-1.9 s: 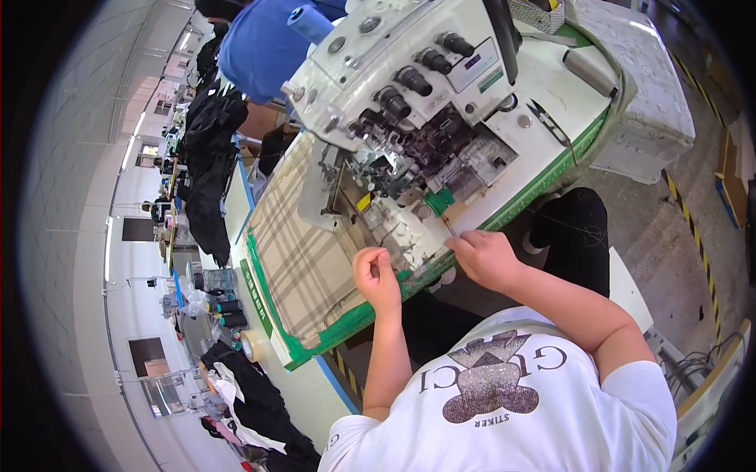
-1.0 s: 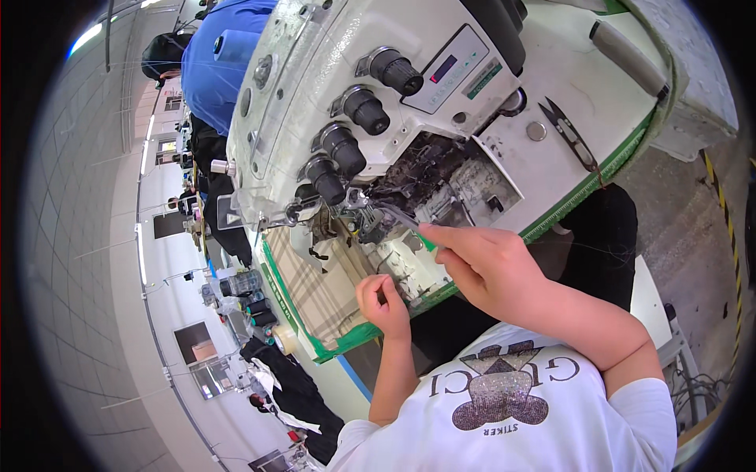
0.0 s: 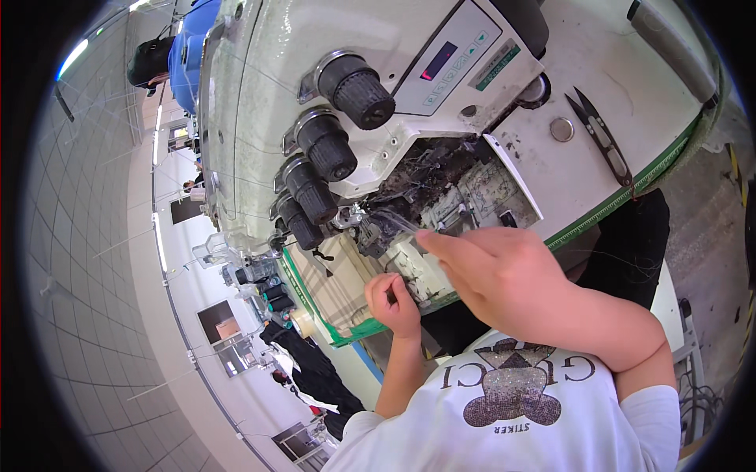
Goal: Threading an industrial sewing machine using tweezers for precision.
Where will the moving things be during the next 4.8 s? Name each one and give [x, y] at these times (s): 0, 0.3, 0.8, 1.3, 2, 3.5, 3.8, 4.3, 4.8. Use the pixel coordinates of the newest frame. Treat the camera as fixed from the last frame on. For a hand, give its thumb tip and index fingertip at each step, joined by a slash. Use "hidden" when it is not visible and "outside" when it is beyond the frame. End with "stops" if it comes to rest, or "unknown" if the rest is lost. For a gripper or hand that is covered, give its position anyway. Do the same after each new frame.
metal tweezers: [404, 224] [416, 224] [403, 225] [414, 220] [411, 226] [425, 223] [400, 217] [426, 236] [424, 234]
right hand: [458, 268]/[430, 238] [455, 263]/[432, 234] [452, 266]/[429, 239] [462, 259]/[439, 236] [462, 267]/[438, 241] [474, 263]/[452, 237] [450, 250]/[424, 222] [472, 284]/[457, 252] [467, 278]/[450, 247]

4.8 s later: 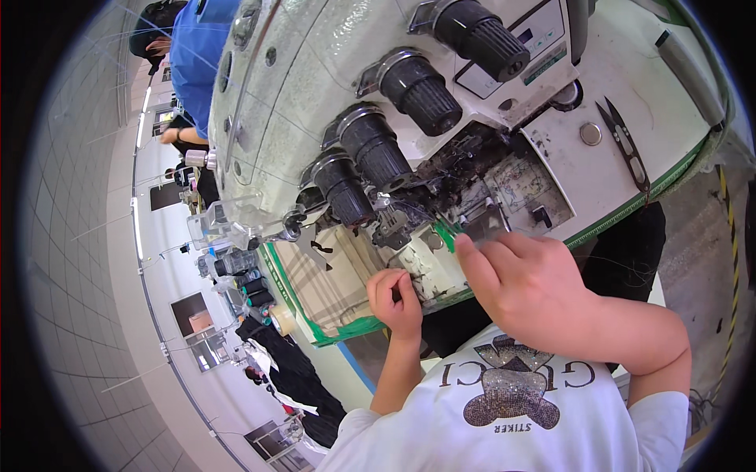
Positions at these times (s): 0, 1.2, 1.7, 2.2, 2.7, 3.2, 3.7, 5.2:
metal tweezers: [446, 227] [456, 233] [440, 220] [446, 234] [447, 223] [435, 214] [440, 209] [446, 227]
right hand: [489, 274]/[475, 241] [491, 275]/[480, 240] [482, 253]/[469, 225] [483, 288]/[465, 245] [481, 287]/[465, 240] [476, 281]/[456, 231] [477, 264]/[461, 218] [481, 254]/[477, 246]

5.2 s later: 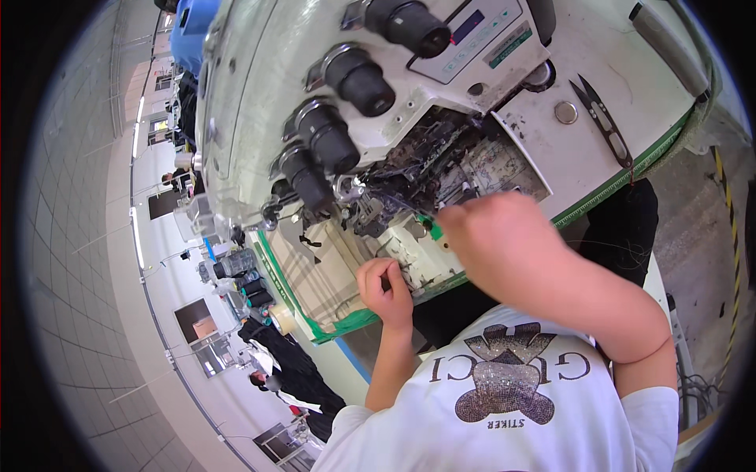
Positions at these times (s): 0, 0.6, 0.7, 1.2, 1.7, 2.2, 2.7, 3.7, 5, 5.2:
metal tweezers: [425, 214] [417, 203] [425, 198] [414, 204] [409, 182] [437, 206] [420, 221] [441, 236] [445, 229] [438, 200]
right hand: [462, 238]/[457, 231] [451, 207]/[450, 204] [449, 204]/[445, 199] [436, 192]/[428, 184] [441, 182]/[443, 187] [468, 201]/[464, 199] [448, 232]/[449, 221] [468, 264]/[449, 246] [472, 259]/[471, 253] [463, 214]/[464, 209]

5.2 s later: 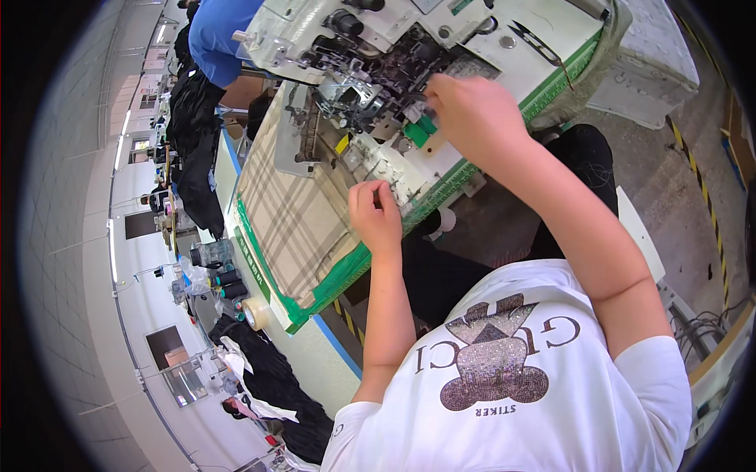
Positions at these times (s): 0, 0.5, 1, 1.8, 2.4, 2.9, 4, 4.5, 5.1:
metal tweezers: [422, 94] [404, 93] [397, 101] hidden hidden [424, 155] [419, 174] [447, 166] [575, 198]
left hand: [385, 184]/[383, 186] [381, 183]/[380, 185] [380, 182]/[379, 186] [378, 183]/[376, 184] [380, 182]/[378, 186] [379, 185]/[378, 186] [372, 188]/[372, 189] [371, 189]/[370, 192] [347, 204]/[349, 205]
right hand: [442, 106]/[443, 101] [432, 109]/[426, 106] [432, 117]/[429, 117] [432, 96]/[430, 93] [437, 100]/[446, 100] [449, 164]/[453, 156] [449, 180]/[467, 180] [459, 186]/[467, 197] [588, 222]/[581, 221]

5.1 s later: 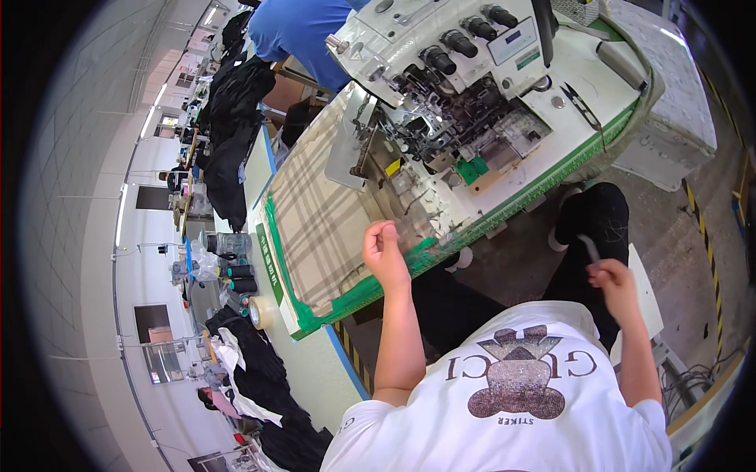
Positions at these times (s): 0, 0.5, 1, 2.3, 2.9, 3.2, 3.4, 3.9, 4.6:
metal tweezers: [592, 250] [644, 190] [504, 118] [512, 104] [509, 103] [507, 102] [507, 104] [504, 106] [500, 106]
left hand: [388, 224]/[389, 225] [306, 208]/[310, 206] [375, 181]/[364, 177] [427, 202]/[415, 214] [420, 204]/[409, 219] [432, 208]/[417, 223] [434, 212]/[416, 226] unknown
right hand: [600, 273]/[594, 271] [652, 203]/[652, 198] [521, 119]/[519, 114] [518, 127]/[508, 104] [515, 118]/[506, 98] [512, 118]/[506, 104] [510, 116]/[505, 101] [501, 113]/[507, 108] [500, 111]/[499, 105]

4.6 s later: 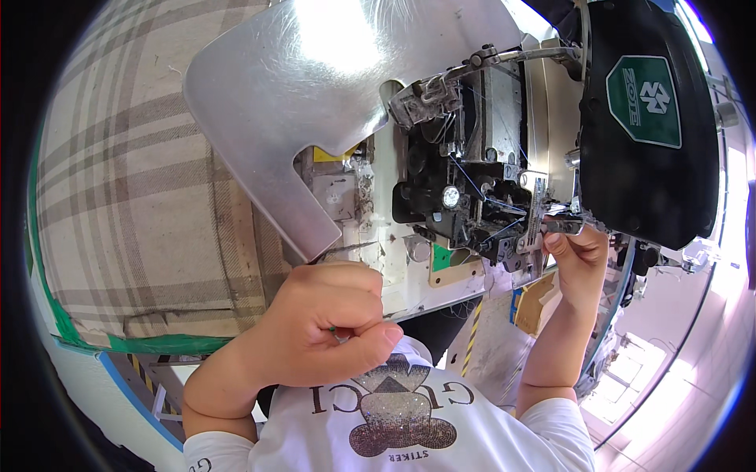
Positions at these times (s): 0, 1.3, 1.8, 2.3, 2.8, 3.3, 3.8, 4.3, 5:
metal tweezers: [547, 229] [542, 234] [537, 244] [537, 240] [538, 239] [549, 245] [543, 244] [537, 229] [545, 232]
left hand: [394, 335]/[351, 343] [395, 342]/[348, 346] [400, 346]/[362, 347] [402, 362]/[354, 355] [399, 356]/[355, 355] [403, 346]/[408, 307] [393, 335]/[394, 292] [400, 338]/[402, 305] [417, 369]/[429, 348]
right hand: [544, 236]/[540, 218] [544, 237]/[537, 235] [542, 236]/[535, 233] [544, 239]/[540, 230] [547, 233]/[541, 234] [556, 229]/[555, 229] [566, 256]/[567, 245] [544, 242]/[538, 236] [550, 235]/[538, 234]

